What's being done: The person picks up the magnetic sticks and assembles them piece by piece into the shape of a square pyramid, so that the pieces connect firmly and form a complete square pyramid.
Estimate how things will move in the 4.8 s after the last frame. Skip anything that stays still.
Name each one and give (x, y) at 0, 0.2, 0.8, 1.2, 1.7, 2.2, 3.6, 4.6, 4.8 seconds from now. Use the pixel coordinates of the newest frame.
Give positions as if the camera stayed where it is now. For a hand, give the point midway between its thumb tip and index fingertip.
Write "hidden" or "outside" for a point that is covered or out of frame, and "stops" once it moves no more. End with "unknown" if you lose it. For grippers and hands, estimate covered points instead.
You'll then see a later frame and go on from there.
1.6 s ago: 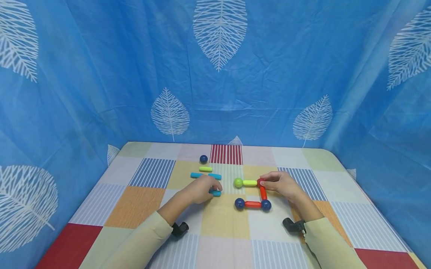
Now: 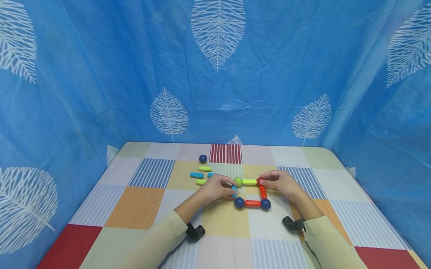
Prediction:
lime green magnetic stick: (201, 182) (201, 182) (201, 182) (201, 182) (201, 182) hidden (212, 184) (236, 192) (238, 193)
left hand: (239, 191) (241, 191) (243, 191) (242, 191) (236, 187) (216, 179) (216, 186) (240, 192) (242, 193)

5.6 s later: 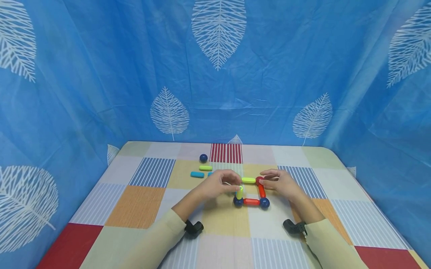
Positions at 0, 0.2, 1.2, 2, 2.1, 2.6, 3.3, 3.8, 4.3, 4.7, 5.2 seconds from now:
lime green magnetic stick: (240, 193) (240, 193) (251, 196) stops
blue magnetic stick: (197, 175) (197, 175) (197, 175) (198, 174) (198, 174) (198, 174) (198, 174) (198, 174) (204, 174) (210, 175) (216, 176)
left hand: (242, 186) (240, 177) (234, 188) (220, 180) (218, 179) (205, 173) (205, 175) (204, 176) (208, 175) (213, 176) (219, 178)
right hand: (262, 180) (263, 193) (266, 189) stops

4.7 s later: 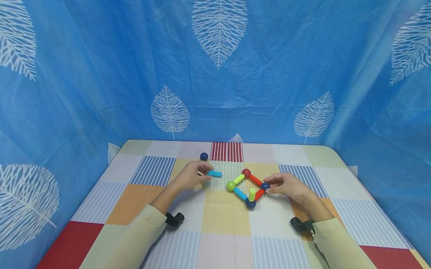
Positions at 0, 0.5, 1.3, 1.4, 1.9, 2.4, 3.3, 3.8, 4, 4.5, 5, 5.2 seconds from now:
blue magnetic stick: (240, 194) (240, 194) (240, 194) (240, 194) (240, 194) (240, 194) (245, 200) (250, 199) (253, 196) stops
lime green magnetic stick: (253, 195) (253, 195) (253, 195) (253, 195) (253, 195) (253, 195) (260, 197) (263, 189) (262, 182) stops
blue magnetic stick: (210, 173) (216, 175) (229, 177) (231, 177) (232, 178) (232, 178) (234, 188) (240, 196) (245, 197) stops
left hand: (214, 175) (219, 177) (233, 178) (234, 178) (235, 178) (235, 179) (239, 175) (233, 180) (230, 185) (229, 186) (222, 177) (220, 172)
right hand: (266, 188) (267, 188) (267, 188) (267, 187) (267, 188) (266, 187) (261, 201) (260, 196) (261, 191) stops

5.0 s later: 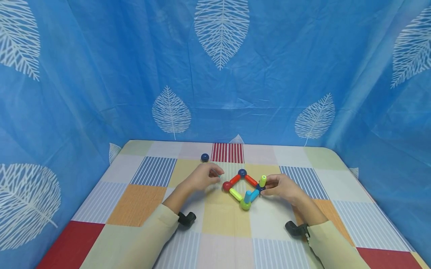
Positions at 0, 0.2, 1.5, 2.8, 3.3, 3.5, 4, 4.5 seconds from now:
blue magnetic stick: (219, 176) (219, 176) (216, 176) (226, 176) (228, 178) (228, 179) (229, 187) (228, 188)
left hand: (223, 178) (221, 173) (220, 178) (230, 177) (232, 180) (231, 182) (231, 180) (236, 175)
right hand: (263, 190) (263, 190) (263, 190) (263, 190) (263, 190) (263, 190) (266, 195) (253, 207)

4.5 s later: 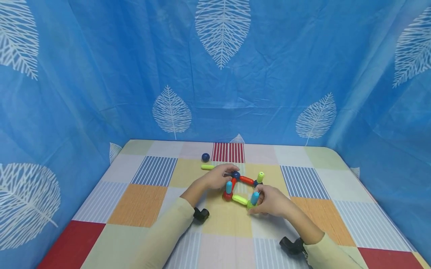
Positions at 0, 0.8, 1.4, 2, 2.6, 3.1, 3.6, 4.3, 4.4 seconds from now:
lime green magnetic stick: (260, 177) (240, 162) stops
blue magnetic stick: (255, 198) (257, 177) stops
blue magnetic stick: (229, 188) (240, 191) stops
left hand: (237, 174) (224, 182) (224, 182) (217, 173) (213, 169) stops
right hand: (254, 207) (257, 185) stops

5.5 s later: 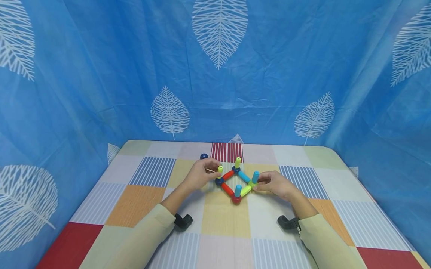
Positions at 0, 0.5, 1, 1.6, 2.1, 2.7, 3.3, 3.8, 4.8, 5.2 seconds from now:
magnetic ball-and-stick frame: (236, 185) (236, 185) (236, 184) (235, 184) (235, 184) (231, 179) stops
blue magnetic stick: (244, 177) (244, 177) (244, 177) (240, 175) (239, 175) (231, 169) stops
lime green magnetic stick: (238, 163) (238, 163) (238, 163) (231, 163) (230, 164) (221, 160) stops
blue magnetic stick: (255, 177) (255, 177) (255, 177) (252, 172) (252, 172) (243, 162) stops
blue magnetic stick: (238, 191) (238, 191) (238, 191) (244, 191) (244, 190) (243, 182) (242, 180) (242, 178) (236, 175) (236, 176)
left hand: (223, 171) (223, 173) (222, 180) (221, 189) (221, 189) (219, 188) (218, 187) (221, 178) (225, 174) (221, 160)
right hand: (255, 186) (255, 186) (254, 186) (254, 180) (247, 199) (244, 191) (243, 189) (243, 180) (237, 174) (244, 162)

